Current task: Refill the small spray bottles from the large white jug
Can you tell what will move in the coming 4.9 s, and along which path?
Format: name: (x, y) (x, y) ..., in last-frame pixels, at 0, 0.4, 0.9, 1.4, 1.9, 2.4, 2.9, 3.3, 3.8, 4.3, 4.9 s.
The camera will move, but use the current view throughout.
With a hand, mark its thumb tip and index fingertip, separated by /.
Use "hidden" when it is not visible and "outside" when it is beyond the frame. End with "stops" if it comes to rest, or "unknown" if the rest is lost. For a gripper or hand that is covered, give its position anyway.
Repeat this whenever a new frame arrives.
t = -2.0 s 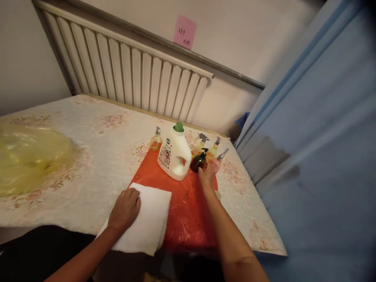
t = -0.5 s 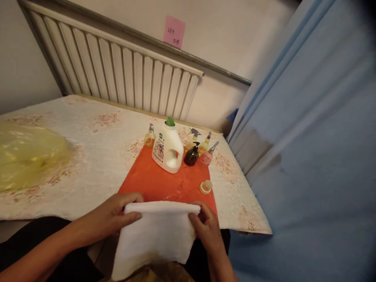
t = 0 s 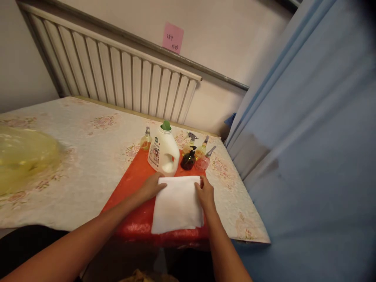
white folded cloth: (178, 204) (175, 204) (174, 204) (174, 204) (174, 204) (173, 204) (174, 205) (178, 210) (147, 236) (113, 226) (119, 224)
left hand: (163, 183)/(162, 180) (172, 197)/(175, 187) (172, 198)/(174, 187) (171, 198)/(173, 188) (161, 190)/(160, 185) (161, 190)/(158, 186) (165, 195)/(167, 193) (169, 205)/(170, 209) (138, 232)/(132, 236) (104, 204)/(105, 203) (92, 229)/(88, 227)
right hand: (197, 184)/(196, 178) (176, 195)/(177, 185) (175, 195)/(178, 184) (176, 195)/(178, 184) (176, 195)/(178, 184) (176, 195)/(178, 184) (176, 195)/(178, 184) (192, 188)/(188, 178) (179, 210)/(176, 209) (146, 199)/(147, 198) (155, 199)/(157, 201)

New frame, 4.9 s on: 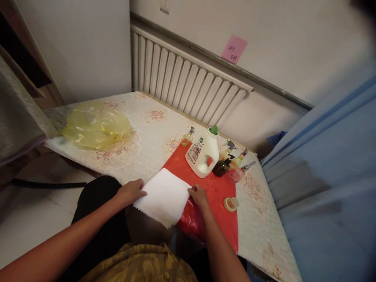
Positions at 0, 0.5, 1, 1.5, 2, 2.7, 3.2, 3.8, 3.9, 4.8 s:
left hand: (144, 193)/(141, 190) (142, 194)/(141, 191) (139, 197)/(141, 192) (141, 197)/(139, 199) (137, 210)/(141, 195) (136, 203)/(138, 196) (135, 204)/(137, 201) (135, 204)/(135, 203) (135, 204)/(135, 202) (132, 207)/(133, 207)
right hand: (190, 190)/(191, 191) (190, 192)/(188, 190) (192, 191)/(188, 190) (189, 185)/(188, 190) (189, 197)/(188, 199) (187, 203)/(185, 206) (176, 217)/(174, 214) (180, 216)/(179, 218) (182, 212)/(181, 215) (189, 191)/(188, 193)

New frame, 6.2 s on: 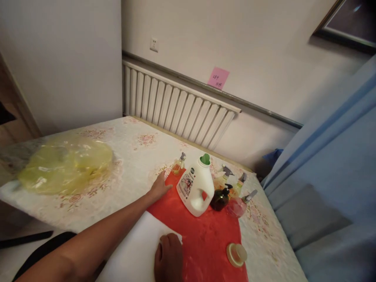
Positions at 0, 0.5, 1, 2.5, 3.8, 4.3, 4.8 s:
small clear yellow spray bottle: (177, 167) (173, 165) (169, 164) (164, 205) stops
grey trigger spray head with tube: (183, 157) (176, 154) (168, 151) (172, 198) (169, 202) (169, 201) (165, 201)

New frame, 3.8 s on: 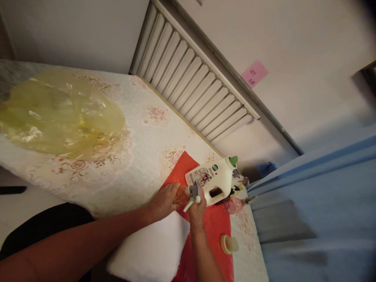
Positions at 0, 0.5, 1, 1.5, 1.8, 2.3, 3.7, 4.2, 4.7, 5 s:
grey trigger spray head with tube: (194, 193) (195, 193) (196, 193) (198, 193) (199, 190) hidden (197, 188) (222, 188) (231, 197) (237, 199)
right hand: (187, 189)/(189, 188) (188, 194)/(187, 187) (201, 205)/(202, 190) (199, 200)/(199, 191) (203, 192)/(207, 193) unknown

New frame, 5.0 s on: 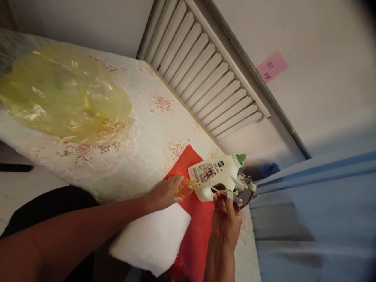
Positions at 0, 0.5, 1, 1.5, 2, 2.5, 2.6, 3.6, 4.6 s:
grey trigger spray head with tube: (242, 197) (249, 200) (247, 212) (216, 216) (212, 218) (208, 220) (208, 221) (209, 224) (209, 224)
left hand: (179, 198)/(184, 178) (179, 197)/(184, 178) (179, 195)/(184, 175) (179, 193)/(184, 176) (179, 194)/(184, 175) (180, 193)/(185, 175) (180, 193)/(184, 175) (169, 197)/(174, 184) (169, 197)/(173, 184)
right hand: (227, 195)/(229, 191) (233, 198)/(236, 194) (240, 215)/(241, 216) (218, 224)/(216, 229) unknown

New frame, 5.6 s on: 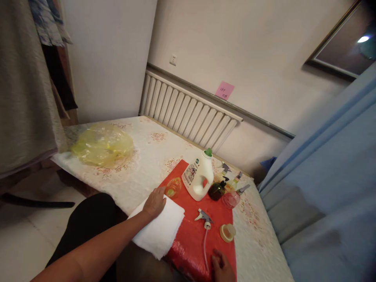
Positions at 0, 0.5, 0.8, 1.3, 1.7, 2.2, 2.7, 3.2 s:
large white jug with green spout: (199, 175) (199, 175) (199, 175) (199, 175) (199, 172) (206, 168) (211, 192) (215, 202)
left hand: (164, 197)/(167, 188) (171, 196)/(169, 180) (171, 196)/(169, 183) stops
right hand: (215, 254)/(214, 252) (227, 253)/(225, 253) (222, 223)/(221, 222) (204, 179)/(206, 179) (204, 172)/(206, 174) (211, 165)/(215, 168) (217, 179)/(219, 181) (215, 187)/(214, 177)

